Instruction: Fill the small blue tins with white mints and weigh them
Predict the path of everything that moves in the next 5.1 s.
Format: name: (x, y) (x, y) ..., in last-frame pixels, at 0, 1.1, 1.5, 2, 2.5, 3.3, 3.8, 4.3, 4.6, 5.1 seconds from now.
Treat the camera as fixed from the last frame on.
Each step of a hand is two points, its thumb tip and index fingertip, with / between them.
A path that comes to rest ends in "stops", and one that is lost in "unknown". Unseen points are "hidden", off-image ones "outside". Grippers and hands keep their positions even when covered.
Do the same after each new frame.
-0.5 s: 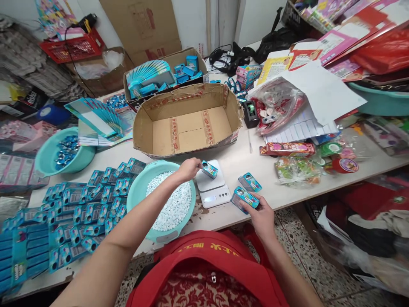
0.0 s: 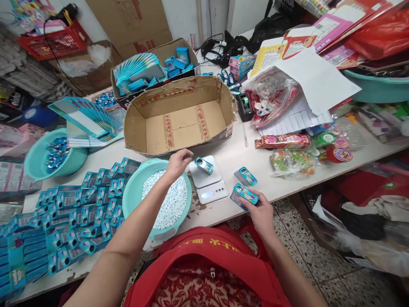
small blue tin: (204, 165) (204, 165) (204, 165) (205, 167) (198, 165) (119, 243) (115, 245) (110, 247) stops
small blue tin: (245, 196) (244, 198) (238, 195) (241, 195) (235, 190) (206, 170) (206, 170) (206, 170) (198, 170) (170, 193)
handful of white mints: hidden hidden hidden hidden hidden hidden hidden hidden (151, 197) (143, 194)
left hand: (190, 160)/(192, 157) (175, 182)/(176, 181) (170, 185)/(168, 187) (196, 162)/(202, 162) (190, 168)/(191, 168) (115, 250)/(115, 249) (117, 226)/(117, 222) (164, 188)/(166, 195) (145, 182)/(148, 192) (129, 177)/(141, 187)
right hand: (241, 197)/(247, 190) (239, 199)/(246, 192) (233, 197)/(240, 189) (236, 197)/(243, 190) (230, 190)/(236, 183) (239, 172)/(244, 164) (255, 186)/(261, 180) (214, 180)/(220, 170) (193, 176)/(197, 166) (166, 199)/(165, 188)

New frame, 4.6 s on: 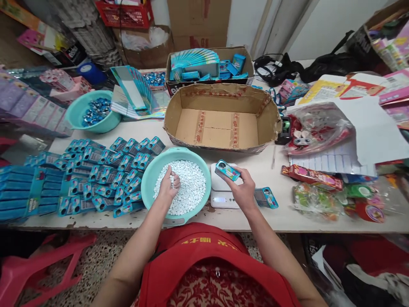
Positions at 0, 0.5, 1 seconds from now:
small blue tin: (228, 171) (195, 183) (200, 180)
handful of white mints: (173, 180) (177, 174) (178, 170)
left hand: (172, 164)/(173, 174) (172, 154)/(176, 167) (171, 153)/(177, 165)
right hand: (223, 175)/(228, 168) (192, 187)/(193, 177) (200, 185)/(203, 176)

